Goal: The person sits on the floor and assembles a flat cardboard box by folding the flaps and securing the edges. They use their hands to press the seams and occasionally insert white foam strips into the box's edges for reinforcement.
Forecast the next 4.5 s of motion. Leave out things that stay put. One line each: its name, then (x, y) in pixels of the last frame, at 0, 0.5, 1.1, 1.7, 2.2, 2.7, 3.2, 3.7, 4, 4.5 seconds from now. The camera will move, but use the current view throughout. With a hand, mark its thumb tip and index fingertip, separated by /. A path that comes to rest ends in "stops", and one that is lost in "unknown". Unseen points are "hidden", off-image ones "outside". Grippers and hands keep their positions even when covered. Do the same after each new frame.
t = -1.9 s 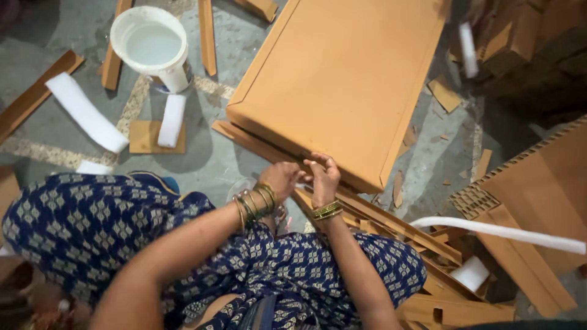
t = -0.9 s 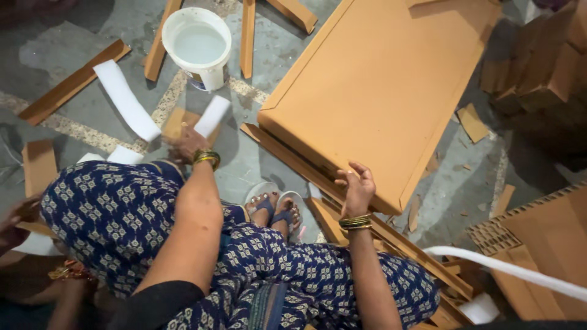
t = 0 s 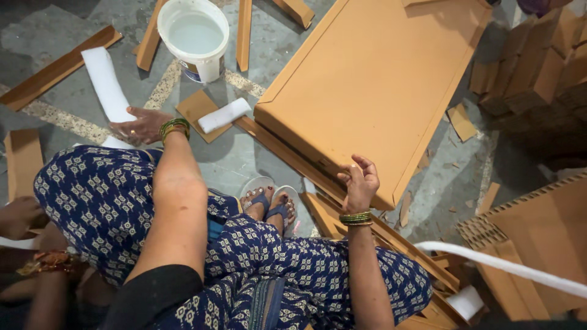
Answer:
left hand: (126, 108)/(107, 124) (315, 111)/(313, 92) (356, 174)/(364, 169) (331, 158)/(335, 160) (334, 146)/(335, 164) (340, 156)/(346, 155) (337, 166)/(337, 170) (343, 152)/(345, 155) (334, 163)/(323, 175) (313, 190)/(321, 180)
right hand: (353, 165)/(357, 157) (371, 164)/(362, 154) (402, 185)/(378, 168) (333, 182)/(357, 160) (331, 192)/(371, 165) (383, 184)/(374, 188) (360, 180)/(348, 175) (382, 181)/(367, 164) (384, 181)/(375, 169) (370, 181)/(374, 172)

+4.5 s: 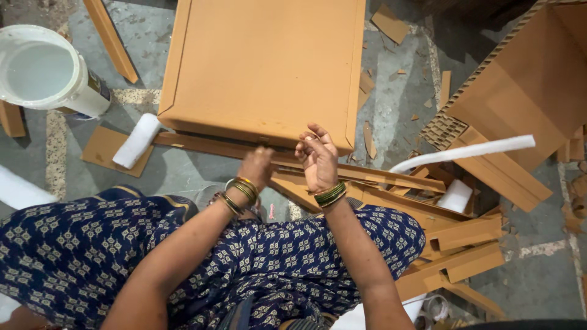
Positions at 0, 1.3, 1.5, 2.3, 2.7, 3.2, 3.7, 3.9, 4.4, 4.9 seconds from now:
left hand: (269, 166)/(272, 153) (253, 141)/(255, 120) (253, 143)/(256, 122) (250, 138)/(249, 117) (248, 144)/(242, 143) (231, 144)/(258, 147) (234, 145)/(261, 146) (234, 147)/(258, 145) (247, 145)/(261, 148) (239, 143)/(261, 139)
right hand: (309, 137)/(311, 125) (305, 143)/(307, 132) (299, 141)/(300, 134) (263, 143)/(269, 120) (265, 132)/(272, 109) (259, 142)/(260, 115) (259, 142)/(264, 110) (254, 141)/(262, 108) (256, 140)/(261, 115) (263, 141)/(265, 115)

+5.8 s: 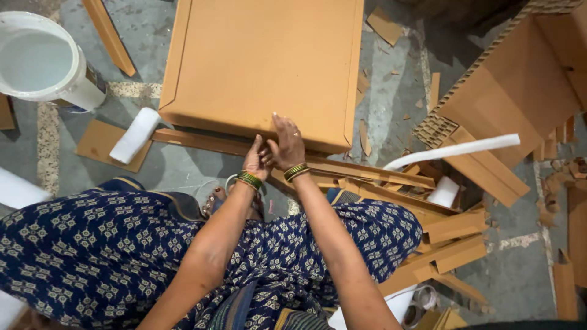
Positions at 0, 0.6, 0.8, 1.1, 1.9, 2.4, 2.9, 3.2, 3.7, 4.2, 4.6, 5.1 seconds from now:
left hand: (257, 137)/(260, 147) (259, 138)/(265, 146) (260, 139)/(264, 144) (256, 138)/(264, 140) (260, 137)/(268, 141) (251, 138)/(266, 140) (251, 136)/(268, 139) (251, 135)/(249, 119) (257, 134)/(260, 120) (264, 134)/(267, 115) (263, 136)/(268, 119) (260, 136)/(261, 113)
right hand: (270, 141)/(277, 116) (268, 137)/(275, 111) (268, 135)/(276, 110) (268, 135)/(276, 111) (271, 140)/(272, 113) (270, 142)/(273, 112) (275, 134)/(274, 113) (283, 129)/(292, 102) (271, 136)/(285, 108) (311, 137)/(318, 112) (289, 138)/(296, 115) (275, 137)/(283, 111)

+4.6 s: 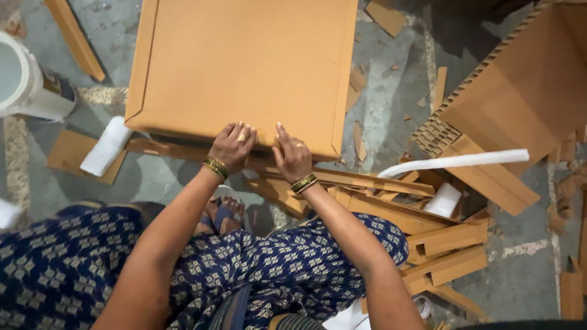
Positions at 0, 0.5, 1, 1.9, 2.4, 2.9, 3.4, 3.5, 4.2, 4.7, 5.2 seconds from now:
left hand: (248, 145)/(253, 128) (245, 145)/(246, 122) (248, 142)/(250, 124) (246, 152)/(245, 125) (246, 147)/(249, 134) (256, 144)/(260, 128) (277, 128)/(265, 98) (279, 127)/(264, 91) (229, 117)/(208, 84) (243, 141)/(240, 126) (245, 130)/(244, 119)
right hand: (275, 146)/(280, 123) (261, 146)/(266, 120) (262, 142)/(266, 114) (260, 147)/(268, 117) (266, 152)/(272, 125) (292, 128)/(313, 109) (288, 124)/(304, 108) (289, 124)/(305, 108) (283, 129)/(299, 109) (254, 144)/(267, 118) (318, 121)/(289, 116)

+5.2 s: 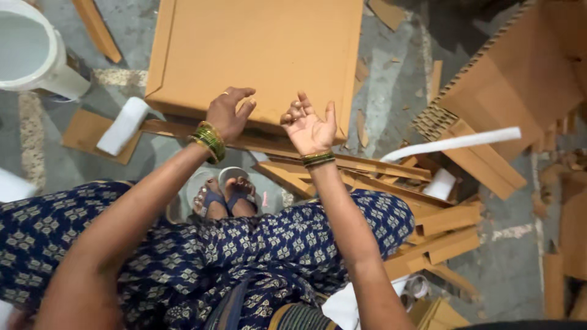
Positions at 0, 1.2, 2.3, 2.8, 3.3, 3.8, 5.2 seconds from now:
left hand: (256, 107)/(255, 95) (246, 103)/(248, 108) (257, 103)/(262, 110) (271, 166)/(284, 149) (285, 148)/(284, 140) (274, 139)/(271, 146) (282, 136)/(282, 122)
right hand: (328, 102)/(300, 96) (298, 119)/(290, 102) (290, 132)/(267, 126) (341, 113)/(324, 115) (306, 113)/(294, 117) (273, 120)/(279, 111) (323, 111)/(300, 110)

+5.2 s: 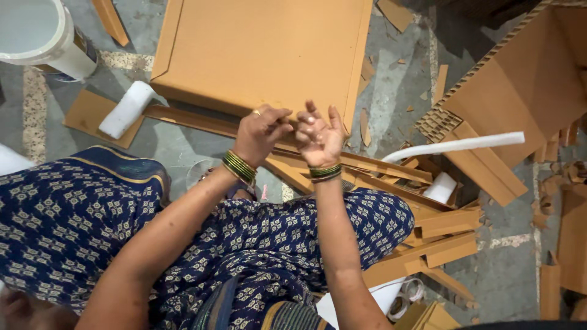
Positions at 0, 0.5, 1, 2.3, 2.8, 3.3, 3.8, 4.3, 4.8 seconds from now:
left hand: (288, 129)/(289, 115) (279, 110)/(275, 111) (283, 153)/(293, 133) (280, 115)/(284, 111) (248, 144)/(250, 134) (103, 158)/(148, 148) (113, 199)/(122, 186) (83, 197)/(90, 181) (22, 204)/(23, 187)
right hand: (332, 106)/(309, 104) (315, 109)/(281, 106) (361, 103)/(334, 102) (327, 108)/(306, 127) (330, 110)/(324, 111) (332, 106)/(322, 119) (256, 108)/(258, 99) (199, 174)/(190, 179) (258, 134)/(243, 144)

